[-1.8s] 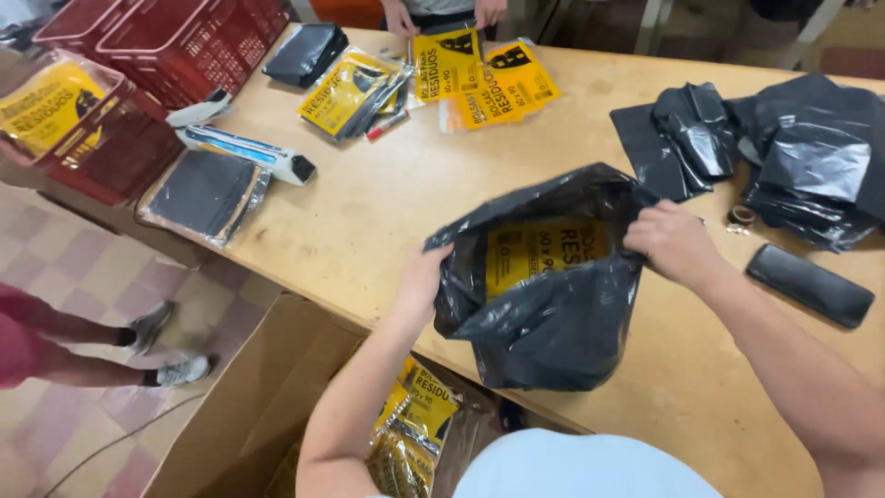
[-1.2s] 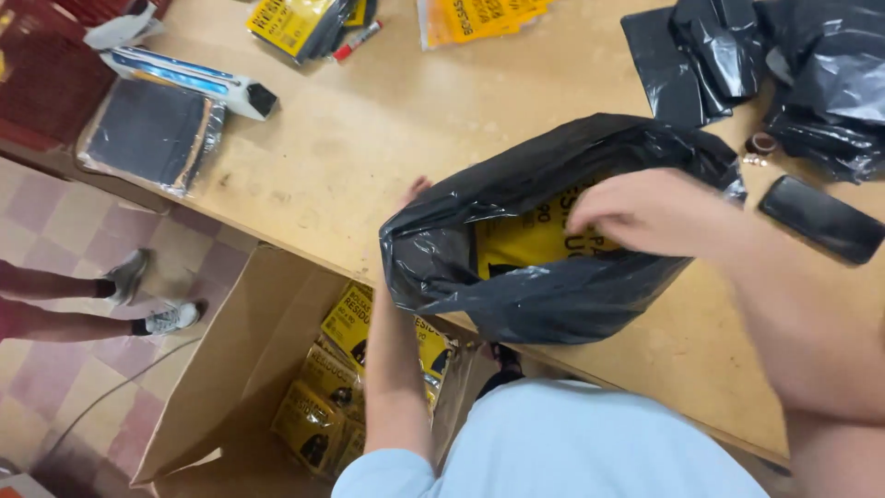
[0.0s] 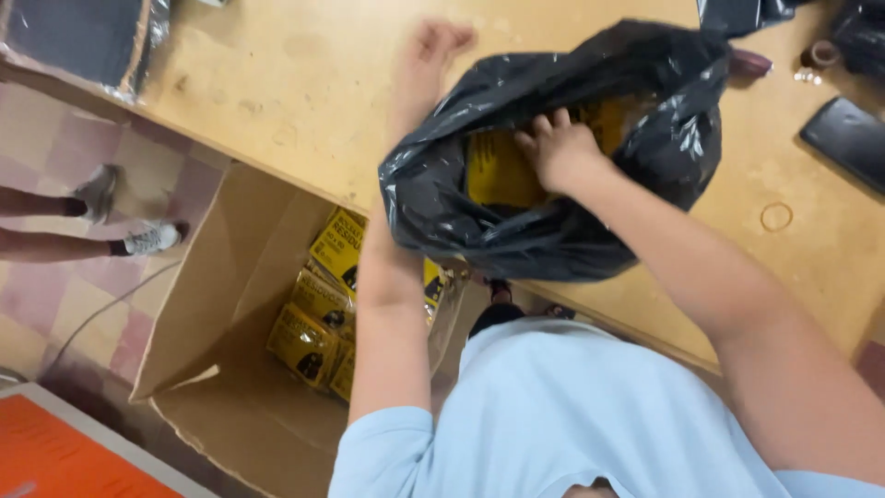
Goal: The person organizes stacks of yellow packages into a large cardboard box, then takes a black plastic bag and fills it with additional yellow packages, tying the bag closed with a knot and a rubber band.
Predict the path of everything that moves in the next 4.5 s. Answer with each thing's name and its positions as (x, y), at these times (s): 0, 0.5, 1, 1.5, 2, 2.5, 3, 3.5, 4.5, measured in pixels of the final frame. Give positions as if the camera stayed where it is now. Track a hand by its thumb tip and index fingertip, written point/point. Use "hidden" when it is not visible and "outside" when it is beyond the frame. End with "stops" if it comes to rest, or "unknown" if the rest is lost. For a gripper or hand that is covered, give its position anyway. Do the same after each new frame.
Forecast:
filled black plastic bag: (553, 159) (565, 184) (581, 187) (569, 186) (569, 185) (570, 179) (566, 175) (570, 186) (571, 188)
purple-handled screwdriver: (744, 64) (744, 64) (744, 64) (744, 64) (744, 64) (744, 64) (744, 64) (744, 64) (694, 30)
left hand: (450, 27)/(461, 40) (455, 255)/(447, 245) (355, 219)/(379, 221) (533, 128)/(548, 46) (573, 188)/(554, 146) (516, 204)/(514, 154) (553, 233)/(566, 125) (539, 187)/(546, 186) (529, 190)/(542, 186)
right hand: (540, 163)/(517, 135) (665, 236)/(679, 212) (777, 193)/(823, 166) (567, 253)/(591, 202) (564, 161)/(581, 163) (552, 223)/(559, 227) (565, 177)/(558, 181) (722, 75)/(712, 76) outside

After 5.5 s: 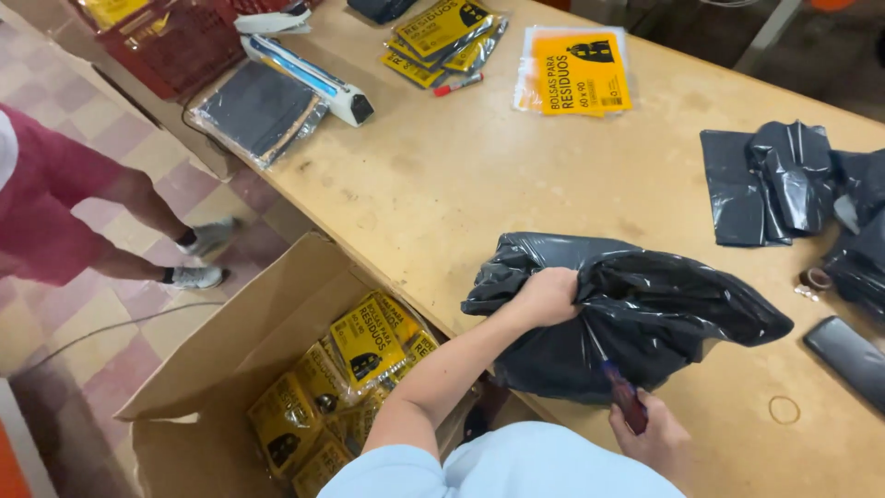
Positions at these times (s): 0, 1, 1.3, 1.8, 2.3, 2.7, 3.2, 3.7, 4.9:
filled black plastic bag: (602, 315) (599, 311) (590, 308) (581, 312) (590, 318) (580, 313) (569, 318) stops
purple-handled screwdriver: (615, 376) (765, 403) (719, 325) (668, 271) stops
left hand: (580, 300)/(574, 294) (572, 298)/(556, 293) (561, 299)/(553, 288) (565, 304)/(556, 305) (572, 306)/(570, 307) (545, 300)/(544, 298) (521, 310)/(516, 306) (522, 305)/(511, 310) (521, 304)/(519, 302)
right hand: (612, 412)/(636, 394) (794, 436)/(772, 411) (712, 327)/(718, 329) (686, 339)/(703, 303) (627, 428)/(628, 358) (613, 312)/(607, 304) (597, 315)/(608, 323) (589, 318)/(606, 332) (600, 303)/(606, 304)

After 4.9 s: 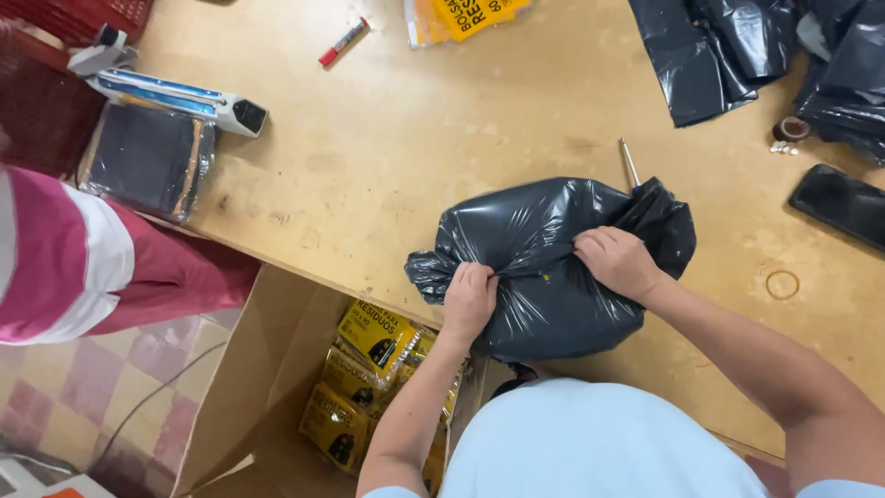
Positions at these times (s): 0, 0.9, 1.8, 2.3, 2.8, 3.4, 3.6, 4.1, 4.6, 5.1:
filled black plastic bag: (546, 268) (543, 267) (549, 263) (535, 257) (531, 261) (532, 296) (532, 289) (536, 278) (532, 279) (528, 276)
left hand: (494, 274)/(491, 274) (495, 272)/(479, 285) (489, 270)/(466, 269) (486, 273)/(447, 248) (495, 297)/(460, 310) (497, 327)/(478, 332) (548, 346)/(542, 352) (616, 293)/(609, 305) (563, 314)/(553, 335) (518, 291)/(510, 289)
right hand: (572, 247)/(579, 245) (562, 244)/(585, 248) (581, 241)/(605, 224) (583, 235)/(606, 217) (590, 243)/(602, 214) (590, 246)/(593, 246) (536, 219)/(555, 221) (470, 268)/(484, 276) (508, 274)/(528, 287) (533, 299)/(534, 299)

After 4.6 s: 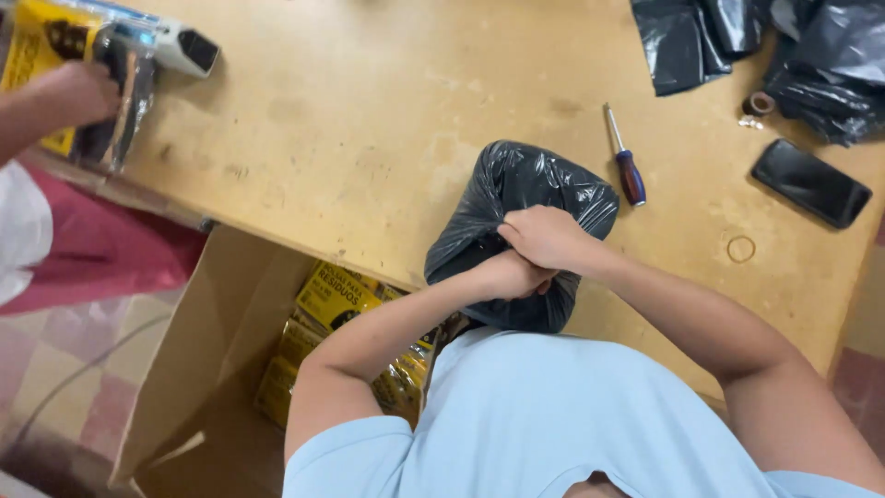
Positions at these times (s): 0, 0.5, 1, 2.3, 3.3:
filled black plastic bag: (523, 232) (522, 228) (518, 224) (521, 239) (514, 217)
left hand: (551, 268)/(540, 289) (514, 241)/(506, 239) (517, 222)/(533, 209) (485, 241)/(481, 236) (488, 224)/(470, 246)
right hand: (501, 226)/(519, 240) (524, 252)/(524, 253) (519, 227)/(521, 239) (518, 235)/(509, 237) (522, 227)/(550, 220)

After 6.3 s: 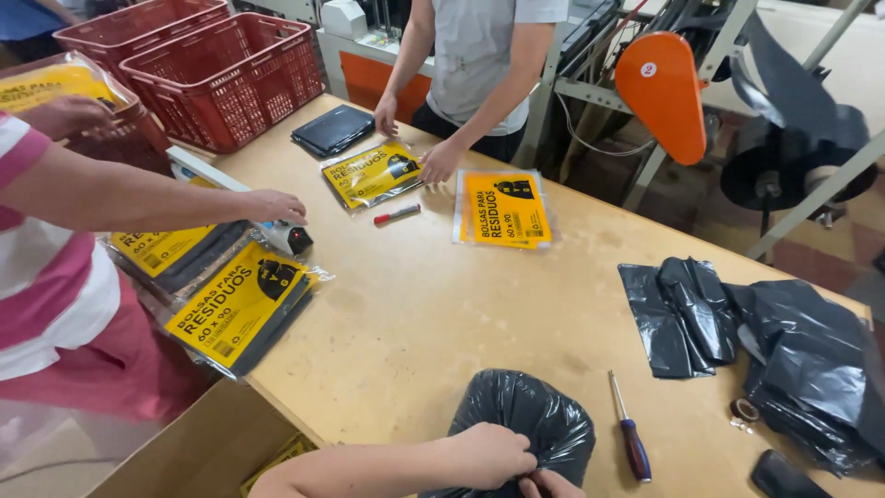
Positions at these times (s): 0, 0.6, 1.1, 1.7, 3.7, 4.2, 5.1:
filled black plastic bag: (523, 436) (517, 440) (508, 454) (526, 396) (524, 367) stops
marker with red cap: (397, 214) (397, 214) (397, 214) (397, 214) (397, 214) (394, 228) outside
left hand: (506, 474)/(516, 473) (515, 431)/(505, 445) (454, 397)/(454, 380) (492, 376)/(479, 370) (395, 234)/(396, 221) (387, 231)/(384, 235) outside
right hand: (524, 481)/(522, 481) (521, 466)/(531, 482) outside (570, 395)/(577, 393) unknown

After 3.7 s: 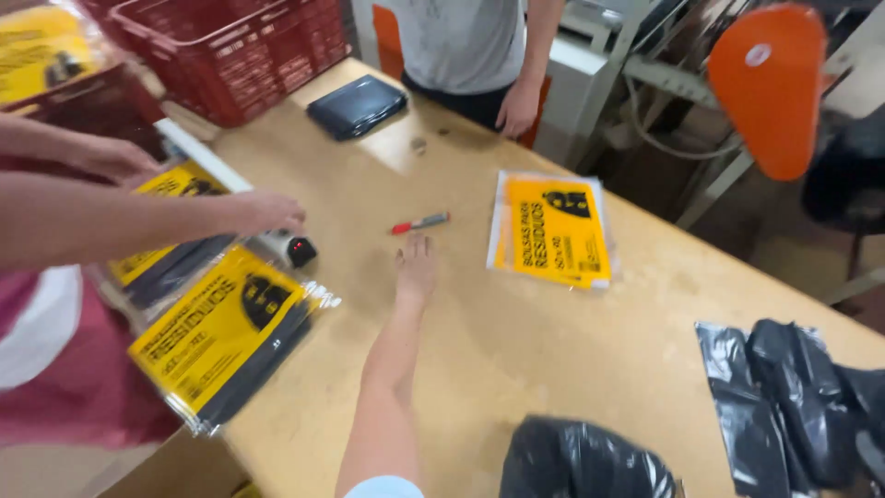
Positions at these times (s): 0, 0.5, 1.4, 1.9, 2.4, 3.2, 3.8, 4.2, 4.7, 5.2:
filled black plastic bag: (584, 463) (584, 463) (584, 463) (580, 485) (580, 492) outside stops
marker with red cap: (420, 223) (424, 248) outside outside outside outside outside outside outside outside
left hand: (424, 256)/(427, 238) (414, 249)/(411, 254) outside outside outside outside outside outside outside outside

